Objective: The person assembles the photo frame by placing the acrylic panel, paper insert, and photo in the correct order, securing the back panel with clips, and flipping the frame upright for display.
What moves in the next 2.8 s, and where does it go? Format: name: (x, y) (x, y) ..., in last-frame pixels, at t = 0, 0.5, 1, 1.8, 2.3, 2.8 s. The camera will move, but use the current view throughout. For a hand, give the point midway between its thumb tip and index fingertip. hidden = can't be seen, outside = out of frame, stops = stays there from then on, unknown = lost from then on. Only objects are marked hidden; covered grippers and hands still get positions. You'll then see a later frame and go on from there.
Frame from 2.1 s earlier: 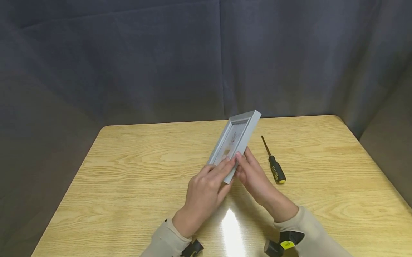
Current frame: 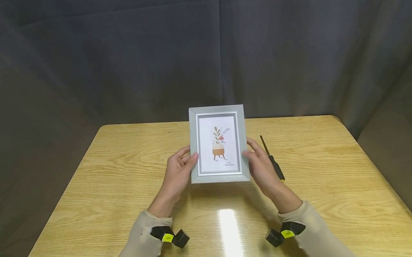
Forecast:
gray photo frame with plant picture: (219, 144) (216, 147) (217, 151) (218, 161) (217, 164) (218, 165)
left hand: (198, 148) (195, 146) (196, 152) (198, 159) (199, 163) (199, 163)
right hand: (240, 143) (238, 147) (237, 150) (235, 160) (234, 162) (236, 164)

